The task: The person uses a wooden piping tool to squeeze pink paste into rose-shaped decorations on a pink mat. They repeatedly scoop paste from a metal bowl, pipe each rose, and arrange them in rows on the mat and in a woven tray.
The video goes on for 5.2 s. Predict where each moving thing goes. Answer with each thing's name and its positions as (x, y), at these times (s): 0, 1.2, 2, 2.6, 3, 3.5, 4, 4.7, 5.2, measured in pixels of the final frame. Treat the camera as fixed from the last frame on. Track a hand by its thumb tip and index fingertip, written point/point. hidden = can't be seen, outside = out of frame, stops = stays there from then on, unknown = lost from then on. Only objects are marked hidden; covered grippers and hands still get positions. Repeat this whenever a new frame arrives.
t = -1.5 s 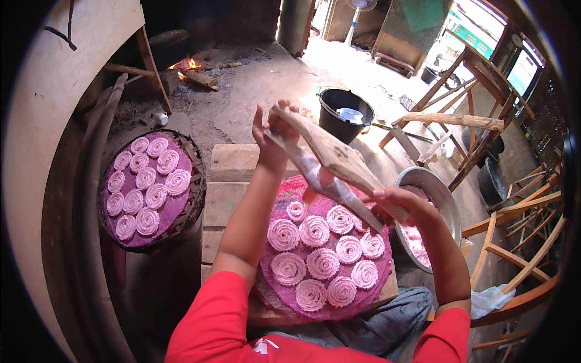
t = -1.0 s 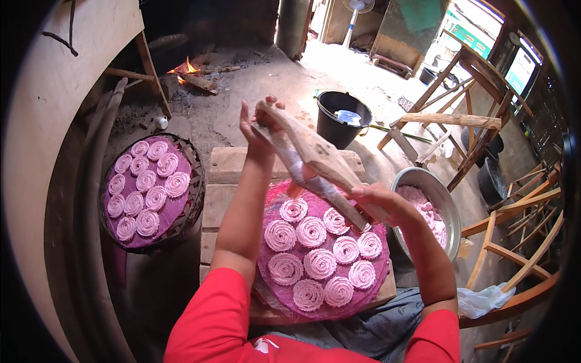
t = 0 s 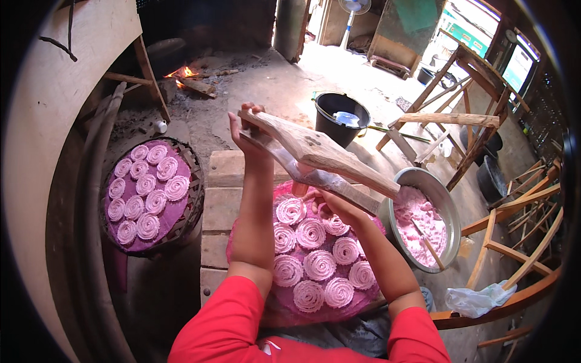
wooden piping press: (314, 162) (324, 154) (334, 161) (335, 162) (320, 154) stops
dark woven basket: hidden hidden hidden hidden hidden hidden (402, 134) (407, 195) (404, 197)
round woven lattice tray: hidden hidden hidden hidden hidden hidden (397, 108) (408, 191) (406, 195)
pink mat with piped roses: hidden hidden hidden hidden hidden hidden (389, 99) (406, 190) (406, 194)
orange fluted cup: hidden hidden hidden hidden hidden hidden (478, 176) (414, 233) (415, 238)
olive-yellow fluted cup: hidden hidden hidden hidden hidden hidden (471, 125) (447, 191) (445, 194)
red-orange fluted cup: hidden hidden hidden hidden hidden hidden (348, 34) (394, 151) (400, 152)
right hand: (313, 192)/(305, 199) (334, 177)/(354, 154) (381, 189)/(388, 171) (366, 162)/(364, 152) outside unknown

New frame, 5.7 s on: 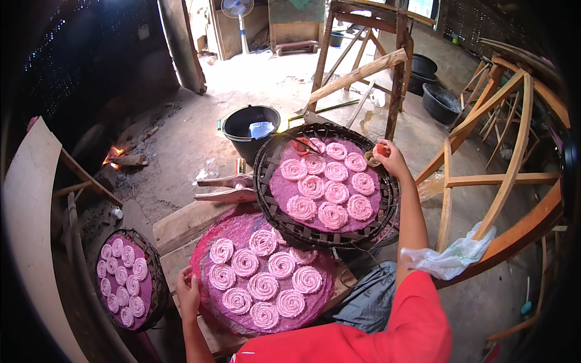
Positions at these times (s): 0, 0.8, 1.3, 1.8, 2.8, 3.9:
orange fluted cup: (382, 150) (384, 143) hidden hidden (233, 248) (93, 287)
olive-yellow fluted cup: (372, 159) (330, 155) (300, 153) hidden hidden hidden
red-orange fluted cup: (301, 144) (301, 144) (299, 143) (283, 173) (239, 256) (97, 290)
left hand: (195, 275)/(192, 267) (200, 291)/(197, 292) (180, 290)/(179, 288) (179, 291)/(178, 290) (234, 255)/(225, 235) (91, 287)/(90, 289)
right hand: (375, 156)/(377, 143) (372, 148)/(373, 138) (299, 150)/(296, 143) (289, 143)/(287, 141) (244, 256)/(218, 224) (415, 206)/(411, 200)

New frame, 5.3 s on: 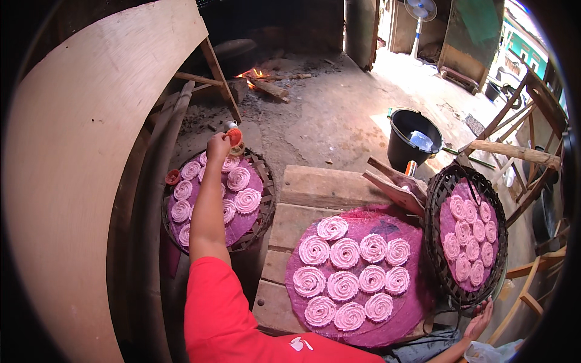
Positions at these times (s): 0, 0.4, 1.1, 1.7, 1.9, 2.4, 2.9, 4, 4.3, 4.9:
round woven lattice tray: (467, 234) (467, 234) (467, 234) (467, 234) (468, 234) (462, 229) (462, 228) (468, 281) (430, 288) (391, 272)
pink mat with piped roses: (468, 235) (468, 235) (468, 235) (468, 235) (468, 235) (464, 231) (464, 230) (478, 287) (441, 293) (401, 275)
orange fluted cup: (233, 137) (239, 206) (250, 227) stops
olive-yellow fluted cup: (237, 149) (237, 149) (243, 144) (263, 161) stops
left hand: (228, 136)/(226, 137) (229, 201)/(226, 200) (243, 158)/(246, 156) (393, 205)/(400, 194) (432, 210)/(434, 195) (426, 188)/(421, 176) (426, 179)/(417, 177) (408, 251)/(415, 206) (372, 277)/(361, 224) (295, 258)/(308, 242)
right hand: (492, 304)/(492, 297) (491, 304)/(490, 296) (490, 306)/(490, 298) (486, 292)/(484, 289) (491, 272)/(489, 272) (487, 268)/(486, 267) (491, 263)/(490, 266) (484, 338)/(490, 328) (457, 327)/(458, 312) (447, 282)/(450, 281)

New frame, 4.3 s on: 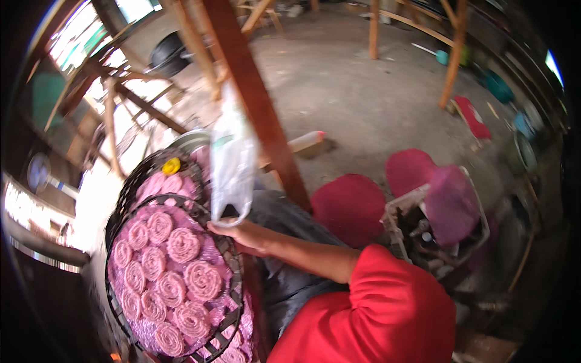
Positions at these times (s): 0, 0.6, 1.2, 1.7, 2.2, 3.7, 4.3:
round woven lattice tray: (175, 277) (177, 310) (176, 312) (128, 270) outside outside outside
pink mat with piped roses: (168, 275) (171, 308) (169, 309) (139, 238) (161, 202) (162, 195) (160, 200)
left hand: (162, 346)/(137, 350) outside outside (114, 340)/(112, 322) outside outside outside
right hand: (211, 225)/(204, 222) (181, 244)/(183, 236) (174, 244)/(177, 239) (138, 174)/(138, 167) (176, 152)/(176, 150) (183, 157)/(185, 157) (182, 164)/(182, 163)

